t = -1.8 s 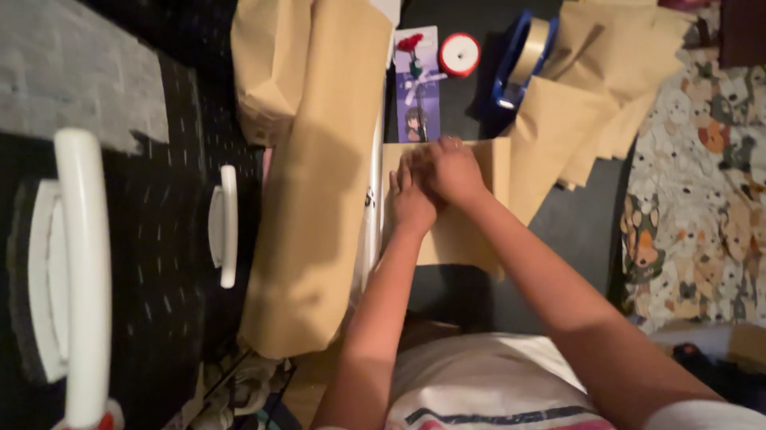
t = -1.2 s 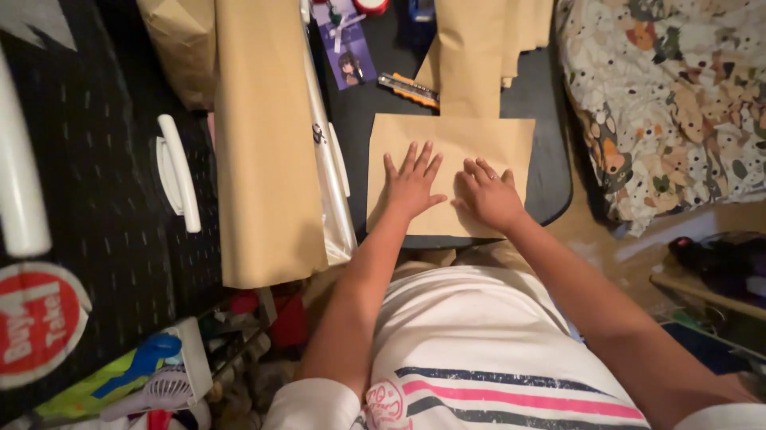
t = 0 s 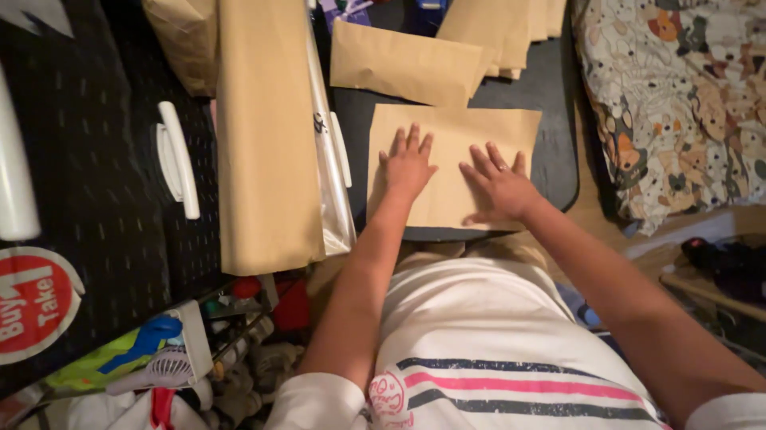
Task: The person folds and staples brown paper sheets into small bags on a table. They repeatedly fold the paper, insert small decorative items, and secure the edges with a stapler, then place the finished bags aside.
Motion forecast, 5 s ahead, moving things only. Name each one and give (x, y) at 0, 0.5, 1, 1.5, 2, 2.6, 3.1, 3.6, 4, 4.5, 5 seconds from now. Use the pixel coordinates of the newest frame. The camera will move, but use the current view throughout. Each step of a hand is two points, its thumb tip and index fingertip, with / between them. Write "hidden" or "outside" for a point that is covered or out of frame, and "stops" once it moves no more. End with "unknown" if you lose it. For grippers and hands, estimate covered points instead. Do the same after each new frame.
brown paper sheet: (454, 167) (461, 149) (469, 139) (468, 122) (456, 123) (458, 127) (460, 128) (463, 127) (463, 130) (465, 137) (469, 156)
left hand: (435, 171)/(430, 136) (434, 213)/(449, 169) (450, 198)/(454, 187) (408, 162)/(407, 159) (390, 152)/(386, 148) (387, 161)/(378, 152) (464, 191)/(471, 161) (452, 171)/(457, 147) (433, 166)/(417, 132) (398, 126)/(382, 115) (405, 137)/(398, 127)
right hand: (474, 225)/(466, 167) (473, 202)/(480, 145) (485, 200)/(477, 180) (510, 178)/(496, 164) (515, 160)/(527, 148) (509, 144)/(519, 133) (514, 145)/(521, 135) (478, 169)/(480, 138) (527, 147)/(526, 133) (547, 106)/(550, 96) (531, 130)/(543, 120)

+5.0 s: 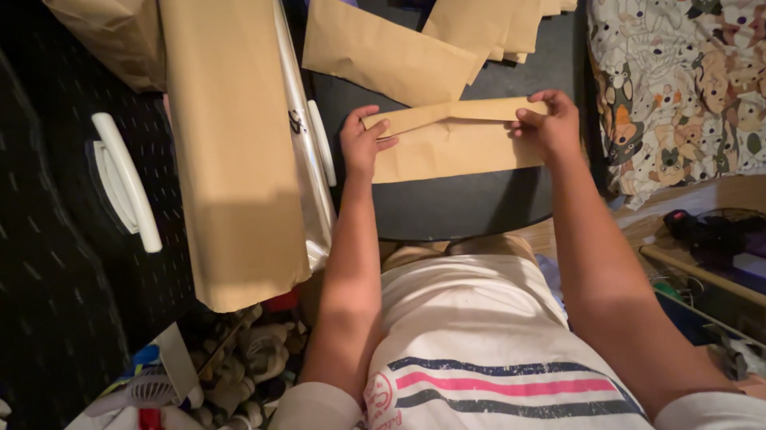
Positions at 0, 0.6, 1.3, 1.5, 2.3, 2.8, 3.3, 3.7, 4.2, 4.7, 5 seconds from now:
brown paper sheet: (455, 140) (450, 153) (440, 148) (442, 149) (452, 149) (450, 151) (450, 147) (429, 181) stops
left hand: (385, 122)/(378, 110) (374, 137)/(368, 121) (367, 150)/(347, 137) (387, 136)/(384, 123) (445, 159)/(445, 126) (414, 152)/(401, 122) (429, 130)/(429, 114) (404, 3)/(413, 5) outside/(416, 29) (415, 9)/(397, 9) (385, 41)/(378, 29)
right hand: (520, 111)/(533, 100) (515, 122)/(517, 118) (507, 129)/(511, 125) (509, 131)/(510, 125) (491, 130)/(491, 100) (488, 137)/(493, 107) (481, 99)/(488, 86) outside (426, 3)/(421, 8) (415, 23)/(410, 24) (418, 154)/(409, 100)

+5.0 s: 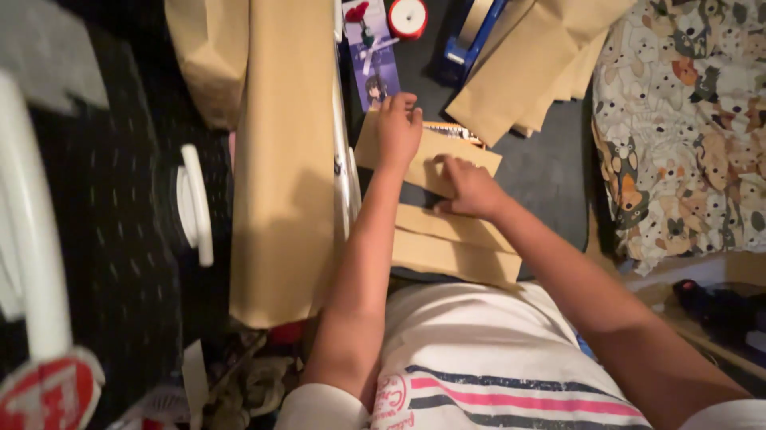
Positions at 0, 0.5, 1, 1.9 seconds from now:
brown paper sheet: (449, 245) (447, 247) (480, 221) (483, 217)
left hand: (418, 109)/(413, 99) (410, 176)/(415, 167) (451, 230)/(442, 201) (463, 229)/(472, 203)
right hand: (441, 209)/(436, 162) (452, 216)/(443, 184) (489, 175)/(478, 144) (492, 212)/(495, 181)

